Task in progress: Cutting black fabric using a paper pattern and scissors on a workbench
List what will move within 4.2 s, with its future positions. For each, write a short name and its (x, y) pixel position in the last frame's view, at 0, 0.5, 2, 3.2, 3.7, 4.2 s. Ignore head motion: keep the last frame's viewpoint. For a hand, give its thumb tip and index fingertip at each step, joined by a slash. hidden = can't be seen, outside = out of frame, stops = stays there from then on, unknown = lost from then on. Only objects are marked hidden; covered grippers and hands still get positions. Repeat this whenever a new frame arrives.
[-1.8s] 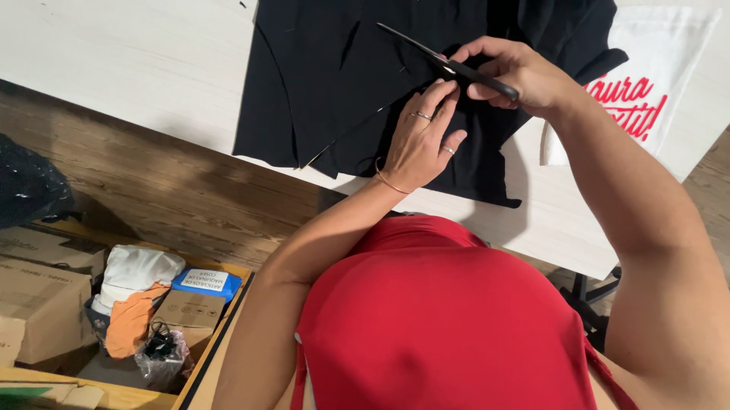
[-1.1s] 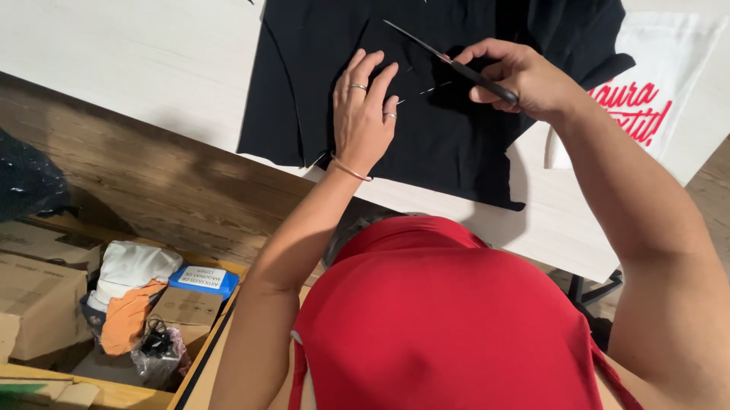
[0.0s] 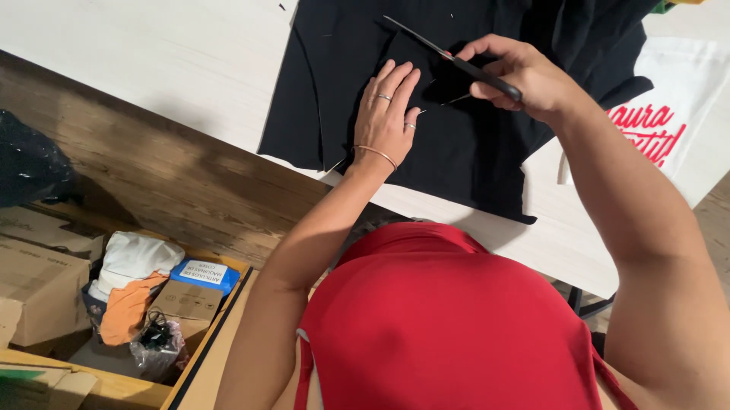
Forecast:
black and red scissors: (455, 59) (443, 50) (423, 29) (396, 21) (394, 20) (382, 17)
large black fabric sheet: (485, 108) (483, 102) (491, 73) (476, 65) stops
left hand: (413, 108)/(417, 72) (412, 108)/(418, 74) (416, 108)/(421, 75) (367, 80)/(363, 46) (368, 86)/(351, 37) (371, 87)/(350, 36)
right hand: (468, 90)/(461, 63) (461, 81)/(450, 53) (447, 59)/(430, 32) (418, 48)/(405, 24) (417, 49)/(402, 22) (406, 45)/(390, 18)

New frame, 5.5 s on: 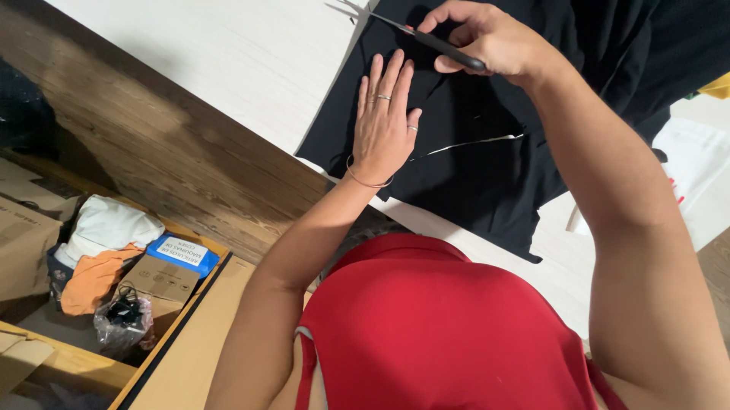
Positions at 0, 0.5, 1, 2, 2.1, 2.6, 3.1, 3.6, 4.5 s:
black and red scissors: (415, 33) (679, 57) (611, 203) (331, 201) (324, 184) (344, 170) (289, 93) (224, 57) (222, 52)
large black fabric sheet: (519, 105) (483, 203) stops
triangular black fabric piece: (416, 100) (383, 91) (285, 35) outside outside outside outside outside outside
left hand: (417, 111)/(410, 63) (389, 93)/(363, 40) (304, 47)/outside outside outside outside outside outside outside
right hand: (433, 66)/(424, 36) (676, 22)/(675, 55) (588, 202)/(601, 207) (283, 220)/(337, 205) (277, 213)/(330, 190) (312, 197)/(350, 173) (288, 136)/(293, 102) (232, 102)/(233, 61) (216, 89)/(235, 54)

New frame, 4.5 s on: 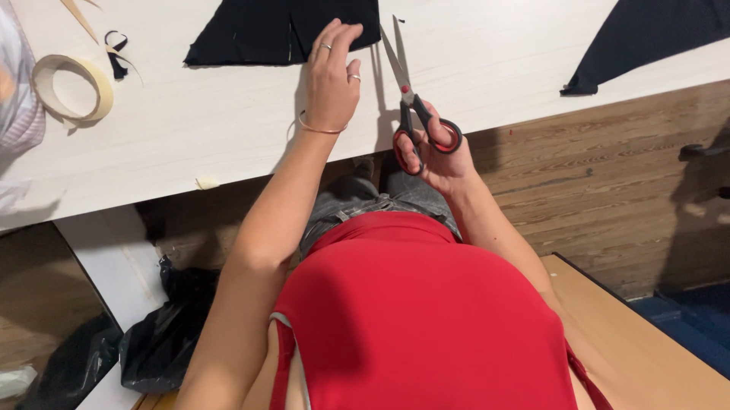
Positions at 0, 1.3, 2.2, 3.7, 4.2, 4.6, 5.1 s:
black and red scissors: (407, 96) (391, 107) (379, 83) (373, 59) (421, 71) (398, 104) (386, 85)
left hand: (351, 63)/(359, 31) (347, 32)/(354, 35) (349, 39)/(355, 35) (343, 47)/(355, 43) (346, 51)/(361, 27) (354, 49)/(367, 15) (362, 51)/(355, 26)
right hand: (432, 119)/(407, 93) (419, 129)/(393, 104) (395, 110)/(377, 96) (390, 82)/(371, 63) (430, 109)/(420, 85) (424, 128)/(402, 114) (410, 109)/(389, 87)

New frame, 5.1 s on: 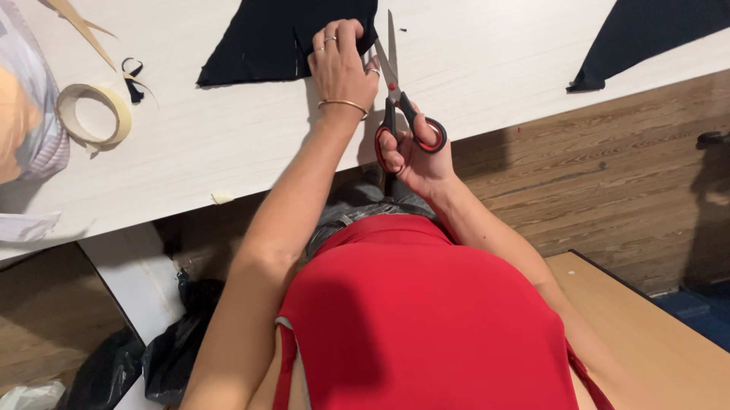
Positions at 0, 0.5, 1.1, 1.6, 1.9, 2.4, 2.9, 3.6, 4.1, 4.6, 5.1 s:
black and red scissors: (394, 91) (389, 83) (383, 77) (383, 71) (383, 67) (400, 85) (457, 108) (448, 104) (425, 92) (419, 93) (401, 82)
triangular black fabric piece: (294, 35) (294, 33) (295, 31) (296, 27) (295, 28) (299, 26) (299, 30) (305, 29) (304, 33) (303, 32) (309, 34)
left hand: (368, 59)/(360, 35) (367, 50)/(363, 43) (365, 54)/(362, 47) (368, 54)/(364, 49) (369, 57)/(364, 47) (369, 59)/(368, 43) (359, 78)/(366, 45) (364, 87)/(380, 54) (362, 98)/(369, 64) (397, 106)/(381, 69) (390, 114)/(380, 76)
right hand: (419, 113)/(396, 93) (412, 106)/(388, 84) (400, 98)/(385, 78) (392, 99)/(386, 85) (398, 88)/(385, 76) (421, 103)/(399, 89) (480, 134)/(464, 115) (466, 132)/(453, 106) (441, 124)/(431, 96) (443, 117)/(429, 97) (412, 107)/(411, 89)

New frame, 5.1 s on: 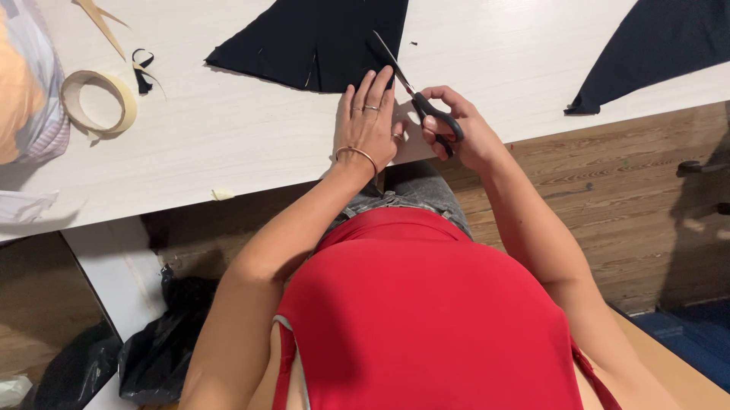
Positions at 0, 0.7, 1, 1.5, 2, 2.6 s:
black and red scissors: (414, 95) (416, 96) (421, 101) (422, 104) (423, 102) (430, 97)
triangular black fabric piece: (326, 41) (341, 48) (349, 51) (360, 56) (368, 58) (381, 61)
left hand: (398, 124)/(392, 87) (408, 127)/(403, 88) (416, 131)/(411, 93) (421, 141)/(416, 102) (421, 144)/(420, 107) (424, 148)/(429, 112)
right hand: (423, 119)/(422, 102) (420, 125)/(423, 105) (424, 131)/(427, 109) (423, 136)/(430, 109) (424, 135)/(432, 109) (425, 128)/(433, 102)

